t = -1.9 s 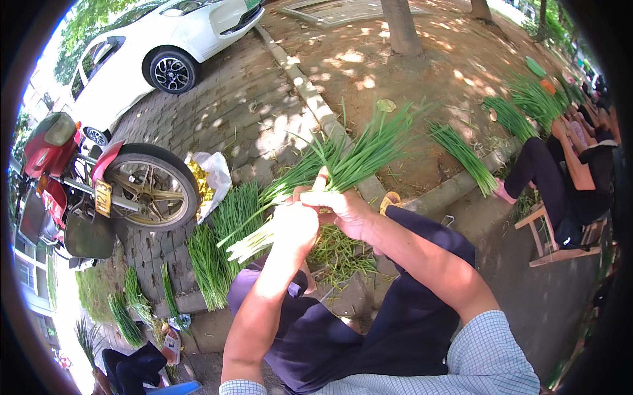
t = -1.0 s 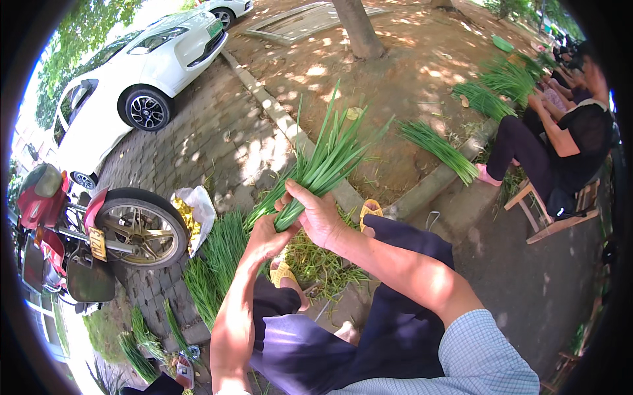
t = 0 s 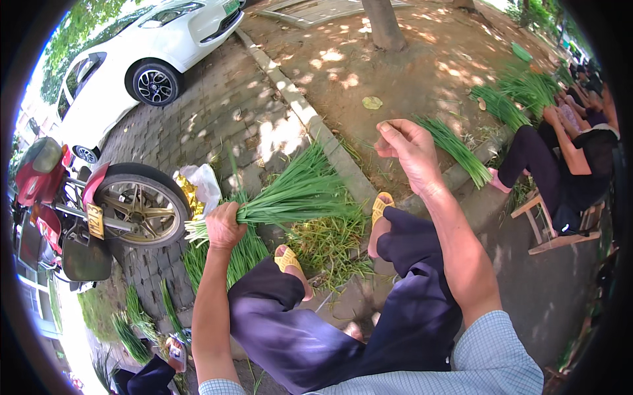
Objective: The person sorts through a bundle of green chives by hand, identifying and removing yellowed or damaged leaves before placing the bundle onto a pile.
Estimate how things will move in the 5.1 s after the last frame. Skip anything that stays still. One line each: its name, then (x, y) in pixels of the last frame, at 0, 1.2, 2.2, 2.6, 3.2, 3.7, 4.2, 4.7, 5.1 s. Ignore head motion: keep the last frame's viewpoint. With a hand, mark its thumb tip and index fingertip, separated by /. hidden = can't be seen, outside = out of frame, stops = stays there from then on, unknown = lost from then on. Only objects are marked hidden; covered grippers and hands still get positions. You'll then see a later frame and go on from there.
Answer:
bundle of green chives: (277, 205) (289, 215) (277, 221) (278, 222) (280, 222) (275, 209) (252, 195) (256, 193) (267, 189)
left hand: (241, 216)/(237, 214) (243, 207)/(233, 215) (237, 208)/(226, 220) (238, 209)/(227, 221) (240, 210)/(228, 222) (230, 210)/(219, 216) (214, 218)/(206, 217) (220, 216)/(212, 214) (233, 215)/(225, 210)
right hand: (383, 124)/(377, 129) (355, 176)/(353, 181) (327, 215)/(322, 212) (328, 213)/(324, 207) (332, 213)/(331, 206) (368, 152)/(366, 152) (369, 176)/(370, 178) (369, 212)/(372, 211) (357, 254)/(352, 252)

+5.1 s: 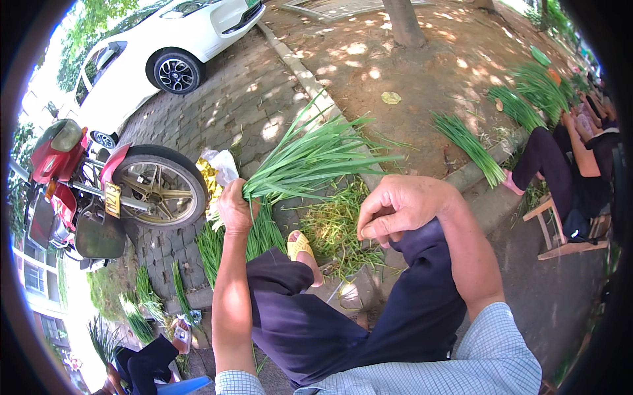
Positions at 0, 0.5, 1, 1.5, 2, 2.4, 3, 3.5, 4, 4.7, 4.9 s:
bundle of green chives: (287, 170) (299, 165) (308, 166) (307, 168) (305, 171) (308, 172) (312, 170) (315, 168) (300, 167) (306, 170) (307, 170)
left hand: (252, 193)/(245, 188) (263, 190)/(256, 184) (269, 191)/(261, 184) (271, 190)/(261, 186) (275, 188)/(266, 184) (276, 187)/(267, 185) (280, 190)/(272, 185) (280, 192)/(275, 184) (269, 193)/(260, 190) (278, 193)/(267, 186) (278, 192)/(269, 186)
right hand: (368, 230)/(364, 229) (343, 159)/(341, 155) (343, 163)/(343, 160) (346, 178)/(347, 180) (350, 188)/(344, 180) (344, 181)/(354, 184) (354, 168)/(353, 168) (361, 153)/(366, 164) (359, 197)/(359, 195) (325, 188)/(313, 176) (334, 177)/(327, 163)

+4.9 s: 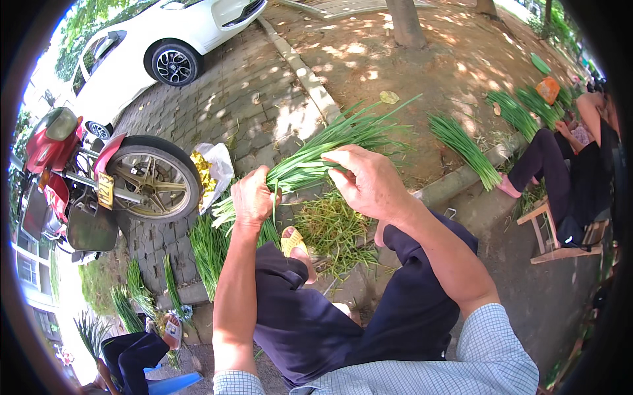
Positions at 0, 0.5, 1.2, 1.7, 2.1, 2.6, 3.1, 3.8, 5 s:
left hand: (275, 187)/(266, 181) (274, 188)/(264, 181) (278, 187)/(268, 179) (281, 189)/(270, 181) (282, 187)/(272, 180) (283, 186)/(273, 179) (282, 186)/(275, 180) stops
right hand: (335, 172)/(328, 158) (339, 171)/(339, 168) (336, 166)/(338, 157) (339, 162)/(341, 156) (343, 167)/(343, 163) (347, 166)/(349, 163) (347, 169)/(350, 166) (348, 166)/(350, 160) (350, 169)/(351, 168)

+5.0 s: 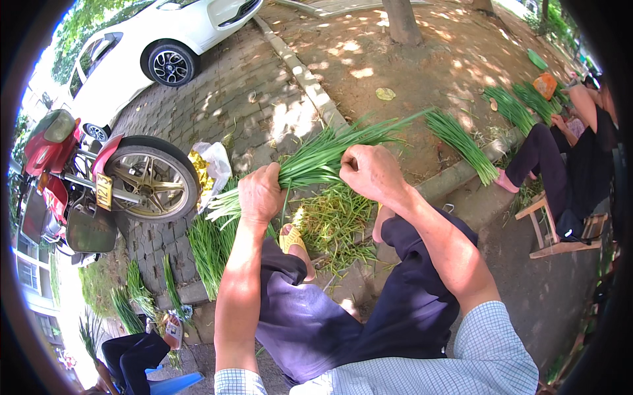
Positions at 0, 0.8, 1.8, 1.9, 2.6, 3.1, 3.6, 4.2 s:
bundle of green chives: (312, 163) (271, 146) (287, 166) (292, 166) (303, 164) (310, 156) (327, 161) (340, 153)
left hand: (284, 181)/(275, 177) (259, 171)/(251, 173) (274, 133)/(283, 146) (282, 137)/(294, 145) (299, 142)/(304, 146) (305, 170)/(310, 139) (317, 184)/(324, 148) (342, 185)/(324, 144)
right hand: (346, 164)/(346, 163) (381, 122)/(379, 128) (306, 193)/(301, 203) (313, 185)/(298, 201) (312, 190)/(306, 199) (318, 177)/(309, 189) (323, 171)/(313, 178) (332, 161)/(323, 165)

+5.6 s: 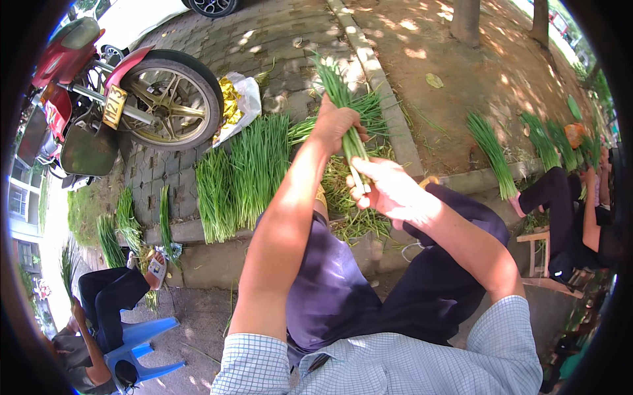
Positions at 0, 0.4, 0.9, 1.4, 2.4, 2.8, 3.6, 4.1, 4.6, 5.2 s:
bundle of green chives: (345, 123) (279, 120) (256, 156) (260, 173) hidden hidden hidden hidden hidden hidden
loose bunch of green chives: (364, 117) (364, 117) (364, 117) (364, 117) (364, 117) (322, 103) (334, 121) (330, 122) stops
left hand: (359, 120)/(343, 97) (282, 130)/(264, 96) (248, 176)/(238, 146) (261, 190)/(243, 176) (223, 212)/(195, 196) (221, 218)/(192, 206) (222, 216)/(196, 202) (227, 215)/(196, 204) (221, 219)/(192, 217) (227, 213)/(196, 206)
right hand: (357, 159)/(353, 167) (332, 188)/(322, 195) (356, 170)/(349, 170) (349, 170)/(344, 171) (328, 153)/(320, 123) (331, 140)/(321, 120) (354, 140)/(349, 131) stops

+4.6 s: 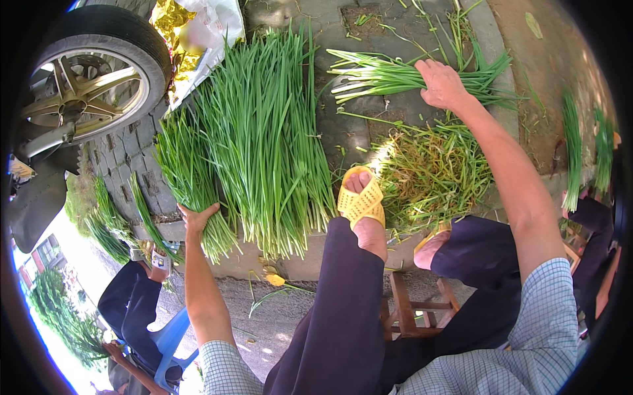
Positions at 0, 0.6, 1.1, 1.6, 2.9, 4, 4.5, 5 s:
loose bunch of green chives: (418, 77) (418, 78) (416, 77) (415, 77) (481, 84) (567, 228) (597, 272) hidden
thick bunch of shorter green chives: (193, 180) (198, 184) (195, 181) (195, 184) (141, 214) (487, 70) stops
left hand: (215, 206)/(177, 206) (221, 204)/(177, 200) (220, 209)/(179, 199) (223, 207)/(179, 201) (165, 241)/(148, 229) (469, 107)/(484, 44) (581, 273)/(589, 135) (558, 343)/(567, 301)
right hand: (427, 88)/(421, 70) (428, 88)/(422, 70) (427, 89)/(421, 70) (425, 88)/(419, 70) (488, 94)/(485, 76) (559, 239)/(565, 230) (576, 224)/(581, 222) unknown

